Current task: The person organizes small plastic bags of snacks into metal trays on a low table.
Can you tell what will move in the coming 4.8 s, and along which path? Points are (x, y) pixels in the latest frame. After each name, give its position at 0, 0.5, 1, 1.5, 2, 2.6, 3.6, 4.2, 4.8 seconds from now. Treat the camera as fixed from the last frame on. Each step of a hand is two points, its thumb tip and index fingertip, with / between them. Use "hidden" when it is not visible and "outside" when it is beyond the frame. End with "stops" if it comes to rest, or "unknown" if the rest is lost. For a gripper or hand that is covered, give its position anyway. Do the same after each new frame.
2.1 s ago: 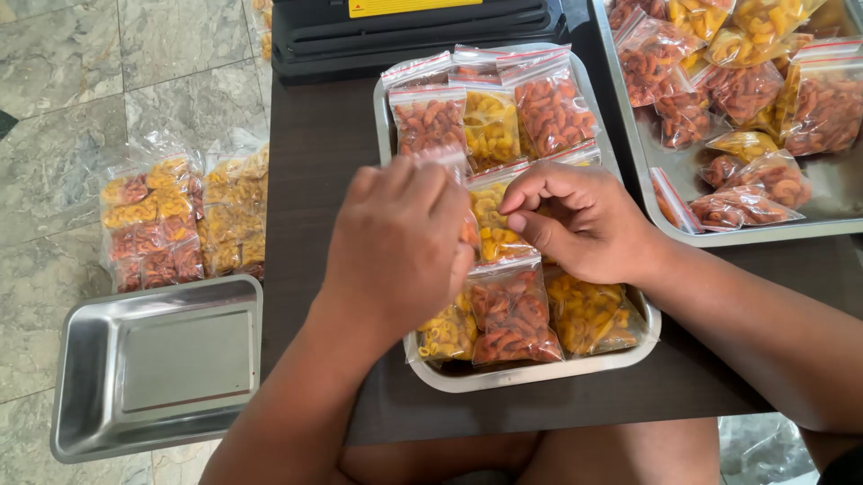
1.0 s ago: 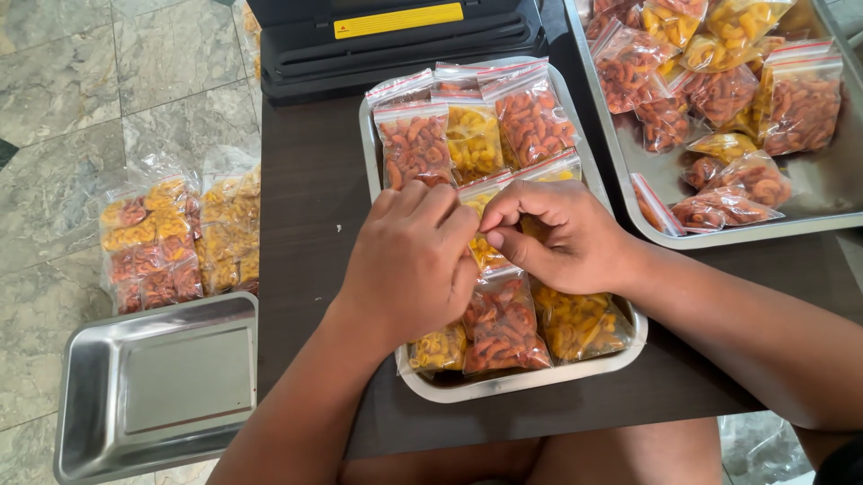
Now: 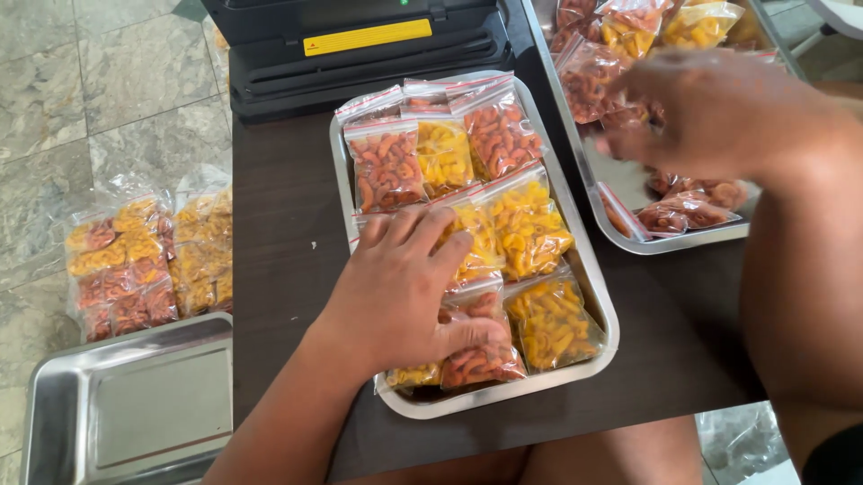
zip bag of red snacks: (378, 229) (403, 256) stops
zip bag of red snacks: (619, 213) (626, 207) (521, 246) (429, 200) (472, 199) (443, 205) (458, 223) (472, 209) (467, 157)
left hand: (500, 332)/(462, 240) (509, 318)/(473, 254) (508, 330)/(477, 201) (437, 239)/(379, 151) (453, 244)/(435, 192) (437, 237)/(419, 216) (428, 228)/(432, 210) (434, 224)/(436, 191) (414, 241)/(409, 170)
right hand: (609, 132)/(618, 85) (617, 207)/(628, 193) (561, 216)/(544, 218) (507, 205)/(473, 185) (473, 224)/(461, 202) (478, 227)/(469, 202) (477, 247)/(460, 193) (481, 231)/(465, 199) (507, 215)/(484, 187)

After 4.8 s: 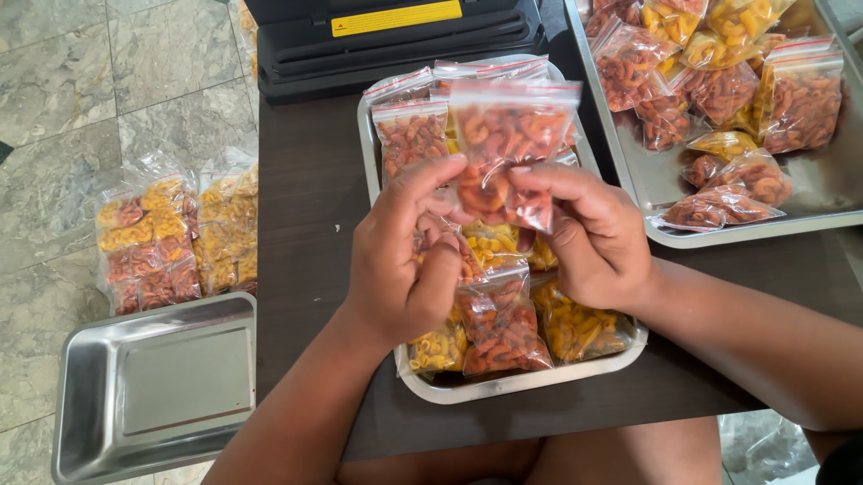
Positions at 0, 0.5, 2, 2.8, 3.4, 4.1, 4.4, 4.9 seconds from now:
zip bag of red snacks: (510, 148) (500, 180) (595, 296) (594, 304) (586, 310) stops
zip bag of red snacks: (627, 65) (627, 65) (627, 65) (643, 70) (641, 78) (643, 85) (668, 95) (687, 91)
left hand: (447, 231)/(448, 158) (484, 235)/(466, 215) (583, 385)/(569, 342) (583, 383)/(590, 305) (580, 382)/(591, 302) (580, 378)/(594, 302) (583, 379)/(597, 307) (568, 349)/(569, 308)
right hand: (544, 211)/(522, 180) (550, 230)/(518, 224) (640, 109)/(640, 26) (633, 160)/(610, 80) (625, 134)/(616, 75) (643, 138)/(651, 38) (663, 118)/(673, 83) (673, 120)/(723, 96)

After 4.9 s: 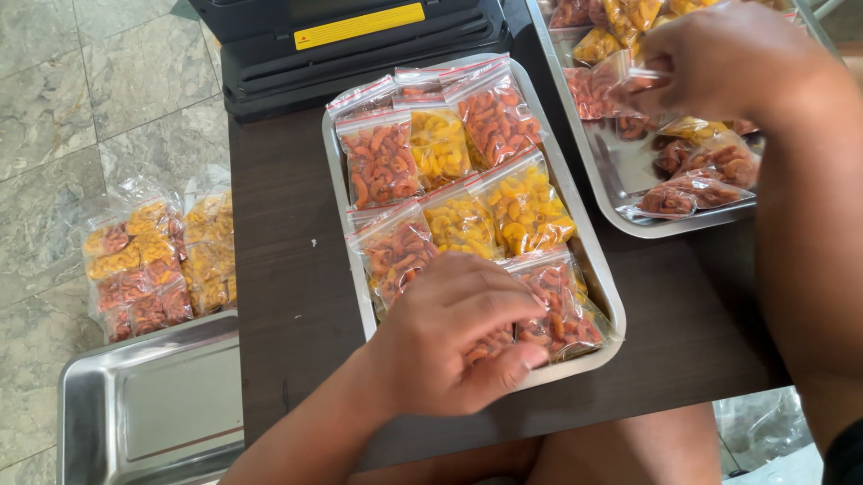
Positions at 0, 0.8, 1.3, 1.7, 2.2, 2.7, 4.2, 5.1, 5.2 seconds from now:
zip bag of red snacks: (396, 251) (396, 251) (396, 251) (396, 251) (396, 251) (396, 251) (396, 251) (408, 262) (410, 261)
zip bag of red snacks: (641, 81) (442, 228) (444, 226) (455, 222) (477, 239) (438, 196) (456, 234) stops
left hand: (537, 355)/(534, 313) (439, 251)/(438, 224) (451, 245)/(445, 214) (458, 245)/(447, 205) (458, 248)/(453, 213) (417, 243)/(399, 226) (366, 260)/(384, 277) (379, 247)/(364, 239) (379, 244)/(368, 238)
right hand: (636, 108)/(683, 80) (495, 210)/(466, 191) (484, 219)/(470, 205) (485, 230)/(472, 182) (510, 232)/(485, 183) (518, 191)/(514, 126) (498, 260)/(483, 258) (513, 263)/(467, 236) (496, 252)/(479, 240)

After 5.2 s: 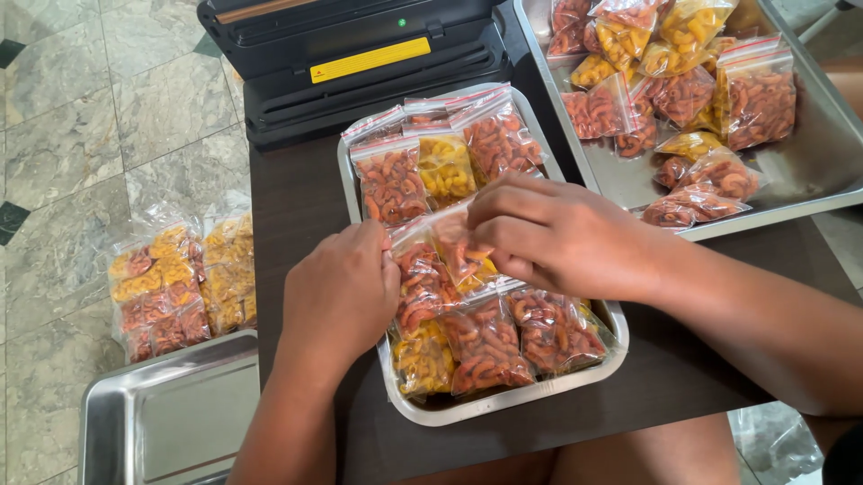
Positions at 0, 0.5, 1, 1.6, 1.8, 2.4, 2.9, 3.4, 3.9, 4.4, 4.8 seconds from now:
zip bag of red snacks: (468, 249) (480, 262) stops
zip bag of yellow snacks: (697, 23) (697, 23) (697, 23) (697, 23) (697, 23) (697, 23) (697, 23) (697, 23) (701, 17) (702, 52) (646, 150)
left hand: (388, 258)/(378, 251) (393, 257)/(375, 252) (330, 242)/(315, 225) (399, 281)/(390, 242) (390, 283)/(405, 244) (459, 333)/(449, 224) (469, 327)/(455, 228) (477, 328)/(460, 226) (479, 330)/(460, 224) (477, 330)/(457, 224) (485, 306)/(448, 229)
right hand: (500, 265)/(484, 253) (601, 455)/(574, 390) outside/(714, 466) (646, 471)/(607, 391) (652, 141)/(638, 74) (668, 129)/(653, 95) (666, 134)/(658, 61) (663, 125)/(664, 55) (675, 128)/(660, 82) (706, 72)/(701, 37) (628, 153)/(600, 113)

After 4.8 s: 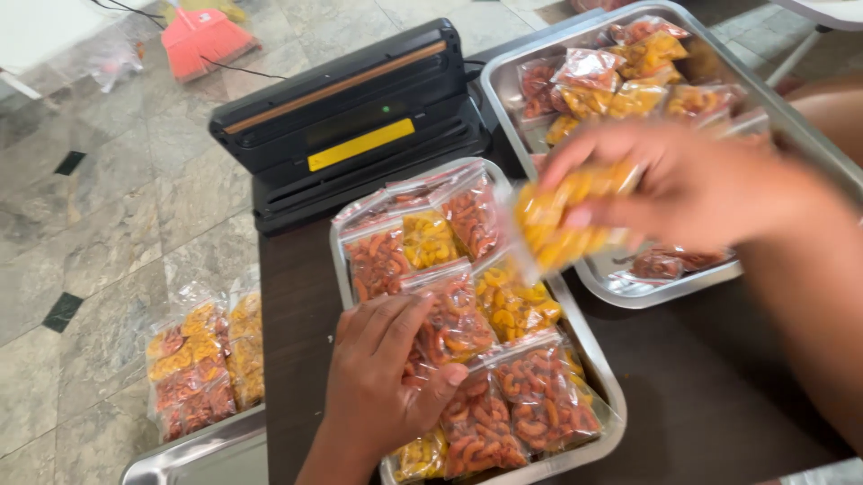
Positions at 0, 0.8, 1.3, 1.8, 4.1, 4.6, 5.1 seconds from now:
zip bag of yellow snacks: (573, 216) (432, 330) (433, 316) (447, 322) (551, 366) stops
zip bag of red snacks: (732, 174) (732, 174) (732, 174) (732, 174) (732, 174) (732, 174) (744, 190)
left hand: (464, 365)/(425, 297) (438, 326)/(424, 278) (451, 334)/(410, 264) (462, 337)/(388, 281) unknown
right hand: (576, 214)/(545, 184) (489, 340)/(480, 299) (492, 325)/(477, 273) (502, 328)/(477, 227) (739, 162)/(796, 99) (698, 209)/(727, 126) (676, 198)/(698, 135)

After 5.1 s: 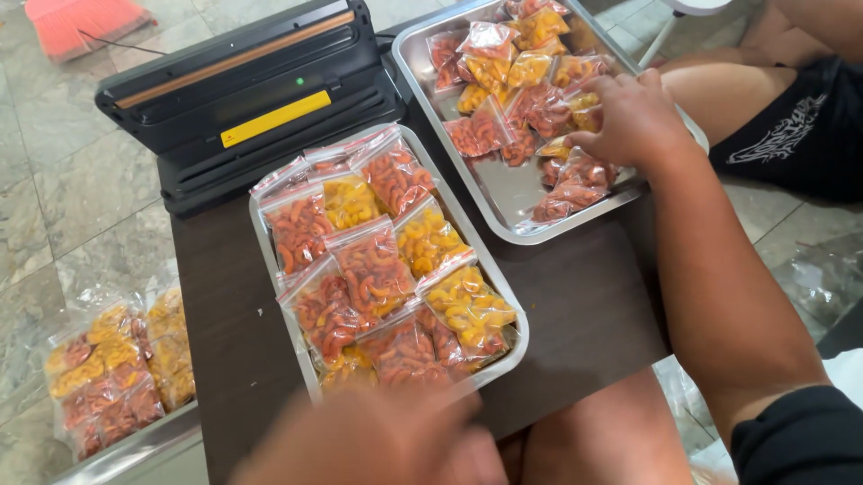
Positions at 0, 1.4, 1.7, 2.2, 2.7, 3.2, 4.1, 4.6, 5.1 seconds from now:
zip bag of red snacks: (618, 128) (568, 149) (510, 183) (408, 257) (356, 354) (356, 362) (339, 340) (346, 330) (346, 330)
zip bag of yellow snacks: (584, 113) (584, 113) (584, 113) (584, 113) (584, 113) (584, 113) (583, 119) (581, 103) (413, 261)
left hand: (401, 434)/(388, 412) (397, 245)/(373, 252) (411, 241)/(379, 210) (417, 274)/(393, 259) (360, 350)/(310, 283) (363, 399)/(363, 367) (393, 389)/(375, 359) (431, 391)/(388, 307) (443, 283)/(426, 247)
right hand: (574, 145)/(589, 86) (547, 107)/(559, 106) (524, 166)/(526, 147) (462, 213)/(458, 197) (476, 191)/(488, 194) (603, 83)/(627, 54) (592, 145)/(609, 85) (625, 98)/(635, 116) (459, 286)/(440, 268)

